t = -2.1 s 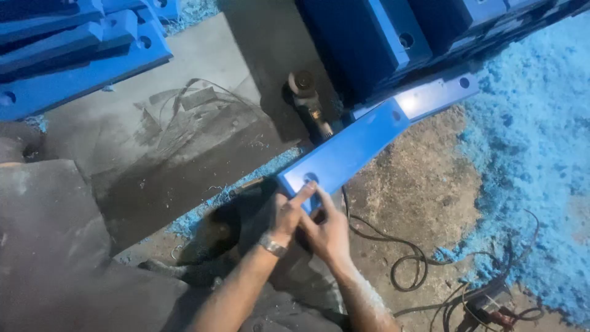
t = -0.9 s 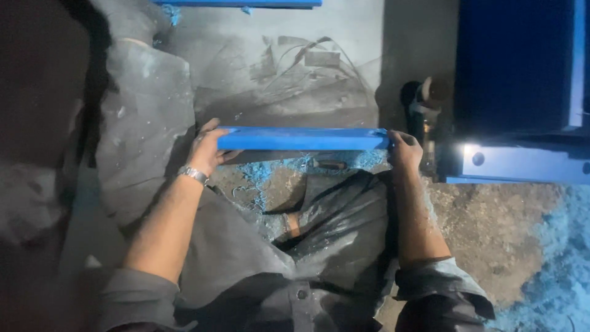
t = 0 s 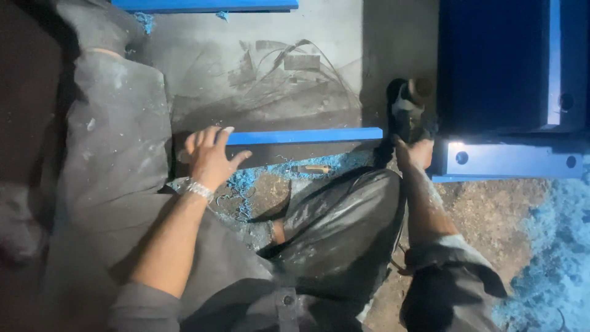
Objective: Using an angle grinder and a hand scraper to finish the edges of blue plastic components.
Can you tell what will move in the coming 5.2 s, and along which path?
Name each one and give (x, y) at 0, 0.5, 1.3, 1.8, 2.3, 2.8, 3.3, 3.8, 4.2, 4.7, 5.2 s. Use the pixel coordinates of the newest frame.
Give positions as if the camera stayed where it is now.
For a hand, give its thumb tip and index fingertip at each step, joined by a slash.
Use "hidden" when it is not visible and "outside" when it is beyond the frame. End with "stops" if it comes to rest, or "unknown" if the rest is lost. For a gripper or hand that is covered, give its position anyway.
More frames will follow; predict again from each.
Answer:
blue plastic bar with two holes: (288, 136) (276, 134) (273, 126) (276, 127) (274, 128) (273, 126) (281, 127) (311, 127) (318, 125) (317, 123) (320, 120)
gray angle grinder: (410, 122) (423, 129) (386, 154) (385, 154) (350, 147) (376, 150) (367, 161) (366, 160) (282, 165) (343, 159) (215, 169)
left hand: (248, 155)/(230, 129) (264, 144)/(258, 129) (263, 136)/(259, 121) (264, 138)/(259, 122) (263, 138)/(258, 123) (263, 137)/(257, 121) (213, 144)/(210, 128) (245, 145)/(236, 130) (234, 145)/(236, 131) (244, 142)/(236, 127) (239, 140)/(235, 133)
right hand: (395, 138)/(423, 130) (420, 148)/(420, 140) (387, 172)/(403, 150) (382, 168)/(396, 147) (347, 173)/(370, 144) (370, 167)/(390, 145) (366, 173)/(387, 149) (370, 171)/(399, 145) (293, 189)/(319, 151) (358, 175)/(386, 147) (247, 191)/(266, 147)

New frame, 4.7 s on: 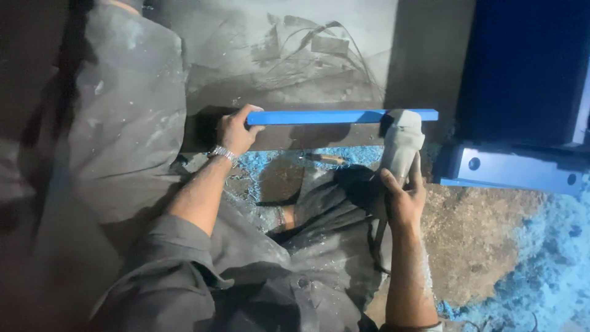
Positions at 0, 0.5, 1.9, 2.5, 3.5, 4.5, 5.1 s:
blue plastic bar with two holes: (341, 116) (341, 114) (349, 115) (343, 115) (344, 118) (358, 94) (422, 113)
gray angle grinder: (399, 157) (277, 151) (305, 152) (360, 160) (415, 153) (459, 209) (503, 253)
left hand: (264, 127)/(259, 110) (256, 124)/(253, 116) (257, 121)/(260, 109) (263, 121)/(260, 108) (265, 127)/(260, 117) (337, 102)/(349, 68) (417, 144)/(440, 115)
right hand: (383, 173)/(411, 149) (271, 177)/(293, 135) (295, 177)/(321, 142) (346, 175)/(375, 151) (408, 158)/(424, 138) (441, 236)/(477, 195) (469, 298)/(520, 244)

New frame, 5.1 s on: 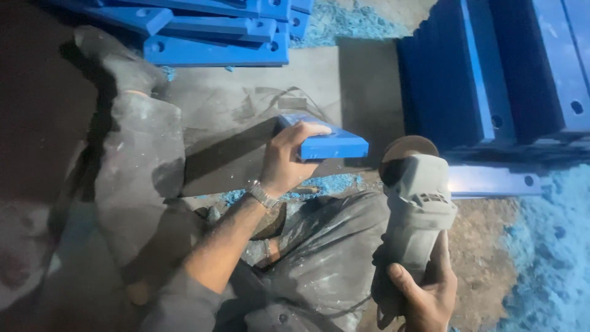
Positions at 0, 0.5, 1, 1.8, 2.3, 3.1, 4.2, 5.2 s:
blue plastic bar with two holes: (318, 134) (321, 138) (316, 134) (307, 133) (315, 132) (318, 152) (320, 112) (258, 155)
gray angle grinder: (413, 226) (411, 223) (375, 222) (365, 223) (356, 225) (364, 283) (426, 246) (367, 180)
left hand: (326, 156)/(325, 132) (331, 157)/(328, 139) (328, 158)/(330, 138) (327, 154)/(327, 137) (324, 158)/(328, 142) (332, 190)/(334, 175) (305, 123)/(303, 106) (296, 159)/(295, 145)
right hand: (392, 265)/(429, 220) (387, 260)/(424, 216) (357, 267)/(398, 212) (349, 271)/(386, 214) (344, 272)/(379, 216) outside/(381, 270) (415, 268)/(433, 239) (355, 194)/(378, 173)

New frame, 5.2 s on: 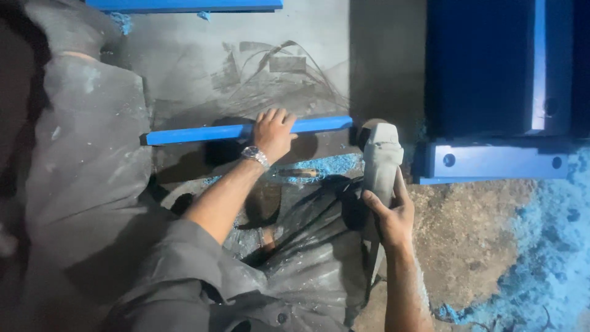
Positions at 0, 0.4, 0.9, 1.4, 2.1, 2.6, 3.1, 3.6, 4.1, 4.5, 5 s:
blue plastic bar with two holes: (247, 131) (251, 129) (256, 130) (255, 131) (275, 135) (308, 136) (315, 135) (312, 135) (315, 132) (315, 135) (309, 134)
gray angle grinder: (380, 175) (371, 161) (342, 158) (351, 166) (359, 167) (353, 171) (300, 177) (296, 176) (281, 175) (259, 178) (320, 181)
left hand: (293, 137)/(292, 120) (224, 141)/(216, 127) (228, 141)/(222, 130) (226, 143)/(219, 132) (250, 147)/(245, 134) (235, 155)/(234, 140) (224, 156)/(234, 139) (231, 151)/(228, 140) (229, 151)/(230, 137) (233, 151)/(235, 139) (235, 151)/(232, 139)
right hand: (365, 194)/(393, 166) (358, 177)/(385, 150) (329, 179)/(355, 148) (334, 186)/(360, 156) (344, 187)/(371, 159) (339, 188)/(366, 155) (288, 203)/(311, 163) (290, 199)/(317, 162) (270, 203)/(292, 163) (254, 205)/(275, 162) (307, 205)/(330, 170)

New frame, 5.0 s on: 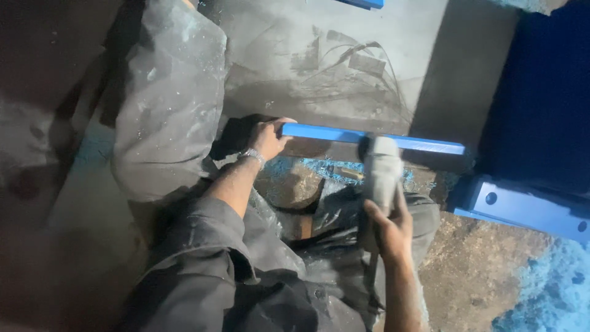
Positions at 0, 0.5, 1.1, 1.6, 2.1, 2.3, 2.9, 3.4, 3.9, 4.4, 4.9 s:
blue plastic bar with two holes: (371, 138) (374, 141) (370, 137) (362, 141) (325, 140) (327, 142) (338, 126) (341, 125) (343, 124) (341, 121) (339, 127)
gray angle grinder: (381, 186) (317, 177) (403, 186) (402, 195) (353, 187) (389, 191) (463, 225) (439, 215) (449, 221) (521, 255) (481, 174)
left hand: (292, 136)/(294, 123) (289, 135)/(294, 124) (291, 135)/(290, 122) (298, 146)/(306, 127) (269, 137)/(280, 128) (280, 144)/(282, 133) (283, 139)/(298, 117) (290, 145)/(301, 125) (271, 146)/(275, 95) (268, 142)/(274, 96) (270, 144)/(272, 103)
right hand: (364, 206)/(390, 178) (307, 200)/(330, 163) (395, 197)/(409, 179) (386, 212)/(411, 188) (339, 204)/(361, 173) (375, 205)/(394, 179) (454, 231)/(469, 213) (430, 228)/(445, 208) (438, 238)/(453, 216) (514, 294)/(502, 242) (445, 196)/(499, 174)

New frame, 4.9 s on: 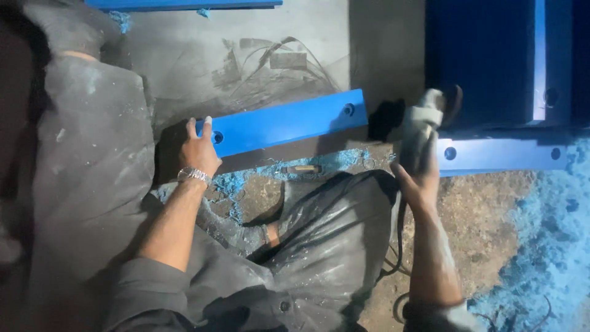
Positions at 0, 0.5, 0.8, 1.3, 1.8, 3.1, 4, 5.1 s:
blue plastic bar with two holes: (283, 124) (283, 124) (287, 122) (278, 126) (259, 134) (259, 133) (288, 152) (294, 144)
gray angle grinder: (420, 136) (404, 108) (404, 111) (405, 119) stops
small hand scraper: (303, 169) (303, 169) (303, 169) (294, 172) (340, 139) (312, 125) (360, 175) (334, 143)
left hand: (219, 158)/(207, 118) (219, 161)/(209, 116) (223, 160)/(216, 113) (227, 160)/(229, 116) (260, 162)/(250, 116) (276, 154)/(275, 113) (280, 175)/(279, 134) (229, 175)/(212, 128)
right hand: (395, 167)/(438, 132) (392, 144)/(404, 122) (397, 148)/(404, 143) (304, 178)/(296, 164) (342, 142)/(341, 134) (324, 124)/(333, 120) (355, 172)/(362, 171) (335, 147)/(343, 128)

